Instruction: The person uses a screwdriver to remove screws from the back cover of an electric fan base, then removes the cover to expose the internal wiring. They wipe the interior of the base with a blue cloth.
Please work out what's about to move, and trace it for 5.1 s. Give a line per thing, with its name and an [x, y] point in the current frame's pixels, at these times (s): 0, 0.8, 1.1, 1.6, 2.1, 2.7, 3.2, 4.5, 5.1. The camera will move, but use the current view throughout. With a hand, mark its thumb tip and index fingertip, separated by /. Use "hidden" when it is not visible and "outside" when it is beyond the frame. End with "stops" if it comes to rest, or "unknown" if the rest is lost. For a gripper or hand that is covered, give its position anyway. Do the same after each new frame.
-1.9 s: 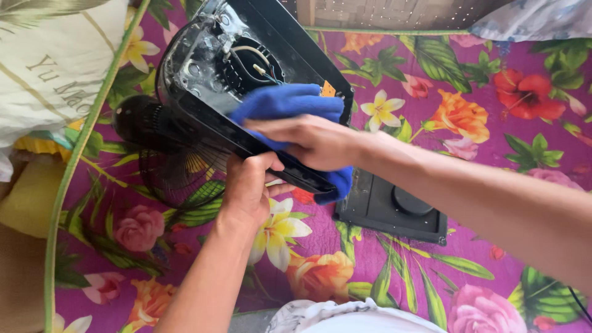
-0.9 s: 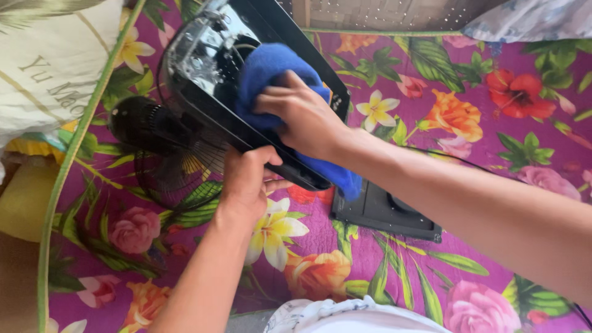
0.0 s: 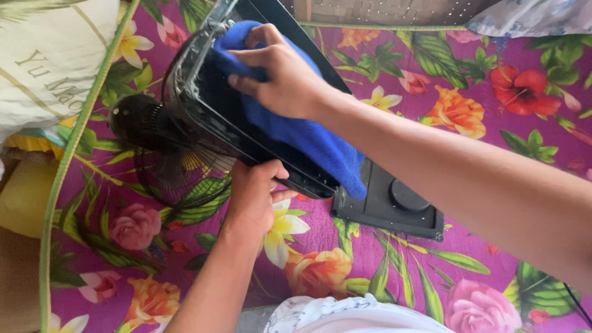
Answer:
black electric desk fan: [220, 120] [224, 122] [224, 119] [225, 122] [229, 122] [235, 115] [230, 118] [229, 112] [226, 112]
blue cloth: [291, 125] [308, 114] [306, 111] [309, 114] [314, 100] [328, 120] [365, 88] [353, 122] [346, 144]
right hand: [242, 80]/[230, 53] [276, 40]/[268, 26] [274, 61]/[244, 44] [254, 67]/[240, 40] [294, 39]/[271, 31] [306, 81]/[293, 74] [379, 45]/[368, 36] [338, 166]/[344, 159] [336, 177]/[336, 162]

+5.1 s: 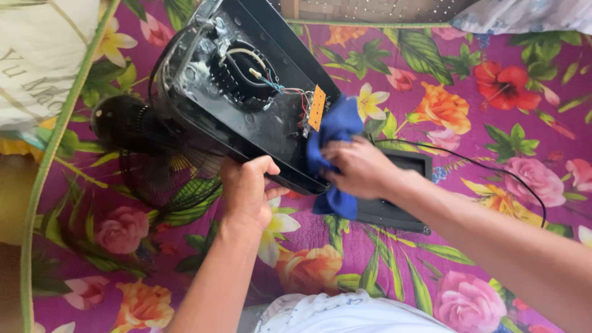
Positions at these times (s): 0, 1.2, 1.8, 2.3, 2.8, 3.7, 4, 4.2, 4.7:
black electric desk fan: [211, 113] [220, 124] [245, 125] [246, 124] [246, 127] [243, 120] stops
blue cloth: [335, 143] [367, 120] [376, 172] [381, 162] [380, 171] [379, 174] [383, 161] [381, 171] [385, 174]
left hand: [272, 166]/[268, 148] [286, 176]/[281, 159] [312, 178]/[304, 162] [311, 181]/[304, 166] [312, 182]/[305, 166] [314, 183]/[306, 168] stops
right hand: [325, 176]/[325, 161] [378, 78]/[382, 70] [358, 134]/[353, 116] [361, 121]/[359, 110] [354, 128]/[353, 120] [350, 134]/[348, 127] [364, 126]/[361, 122] [348, 130]/[344, 122] [370, 160]/[365, 154]

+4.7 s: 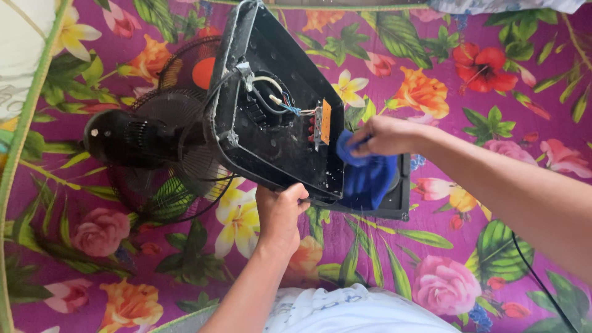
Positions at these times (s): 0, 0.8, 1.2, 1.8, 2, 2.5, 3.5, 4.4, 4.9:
black electric desk fan: [225, 128] [228, 127] [228, 127] [230, 126] [228, 128] [229, 128] [233, 137] [243, 151] [239, 147]
blue cloth: [368, 172] [358, 171] [350, 156] [381, 174] [379, 171] [370, 174] [334, 163] [366, 142] [363, 114]
left hand: [304, 190]/[295, 175] [307, 186]/[297, 171] [307, 185]/[294, 170] [307, 185]/[295, 168] [307, 185]/[296, 169] [308, 185]/[297, 169] [328, 186]/[314, 155] [352, 176]/[351, 168] [325, 129]/[300, 110]
right hand: [353, 158]/[348, 152] [353, 179]/[349, 170] [331, 179]/[329, 169] [391, 149]/[392, 142] [387, 136]/[394, 128] [395, 174]/[400, 161] [304, 133]/[300, 112] [366, 113]/[366, 110] [335, 76]/[332, 56]

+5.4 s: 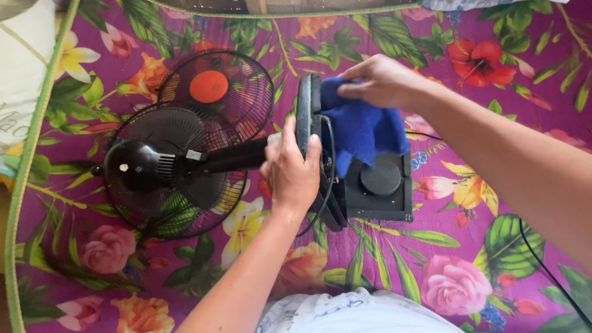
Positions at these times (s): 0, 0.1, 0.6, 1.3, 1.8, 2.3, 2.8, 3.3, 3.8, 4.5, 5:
black electric desk fan: [231, 156] [232, 158] [240, 163] [243, 163] [236, 167] [236, 167] [233, 163] stops
blue cloth: [363, 125] [365, 117] [377, 115] [383, 123] [373, 129] [363, 143] [357, 141] [350, 142] [352, 149] [352, 159] [353, 161]
left hand: [318, 137]/[291, 114] [332, 131]/[306, 104] [378, 137]/[372, 114] [356, 112]/[350, 103] [366, 88]/[360, 81] [341, 83]/[340, 89] [309, 109]/[283, 93] [313, 127]/[282, 97] [301, 134]/[280, 103] [293, 135]/[279, 103] [289, 125]/[278, 104]
right hand: [341, 94]/[338, 85] [358, 79]/[357, 81] [402, 78]/[395, 78] [419, 90]/[411, 86] [379, 83]/[379, 71] [350, 119]/[351, 78] [327, 87]/[324, 74] [317, 92]/[311, 77] [316, 110]/[322, 79] [319, 133]/[326, 99] [318, 131]/[313, 96]

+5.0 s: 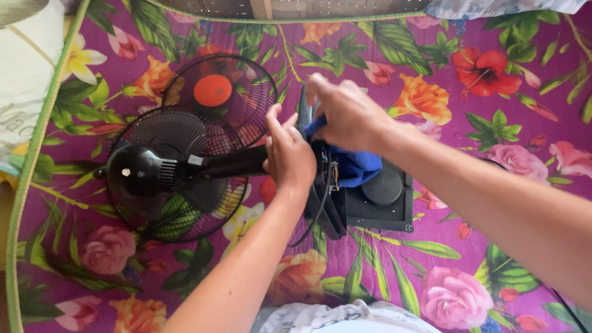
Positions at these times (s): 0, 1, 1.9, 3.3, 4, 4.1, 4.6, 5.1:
blue cloth: [353, 164] [350, 163] [351, 159] [351, 159] [345, 164] [352, 171] [356, 180] [357, 184]
left hand: [290, 128]/[279, 107] [285, 120]/[280, 109] [283, 122]/[280, 109] [279, 121]/[278, 109] [278, 117]/[276, 105] [279, 117]/[277, 105] [287, 124]/[280, 114] [326, 185]/[301, 155]
right hand: [318, 134]/[314, 99] [313, 138]/[324, 101] [329, 149]/[329, 119] [313, 124]/[321, 101] [338, 163]/[344, 141] [344, 171]/[350, 149] [361, 176]/[362, 156] [358, 182]/[349, 165]

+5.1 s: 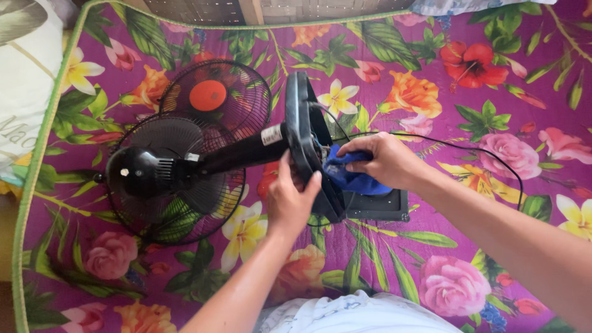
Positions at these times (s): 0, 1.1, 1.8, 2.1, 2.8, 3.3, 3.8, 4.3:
black electric desk fan: [228, 156] [205, 140] [198, 139] [200, 141] [196, 138] [192, 144] [208, 130] [210, 129]
blue cloth: [350, 173] [313, 133] [311, 126] [298, 124] [337, 163] [326, 180] [324, 168] [337, 186]
left hand: [319, 175]/[293, 148] [252, 90]/[262, 93] [241, 59]/[255, 83] [242, 62]/[248, 84] [233, 60]/[243, 79] [235, 70]/[247, 87] [308, 147]/[287, 138] [305, 156]/[290, 145]
right hand: [350, 171]/[340, 155] [281, 109]/[267, 94] [297, 134]/[282, 108] [292, 125]/[288, 95] [341, 169]/[331, 144] [318, 175]/[327, 153] [324, 169]/[327, 144] [350, 196]/[336, 173]

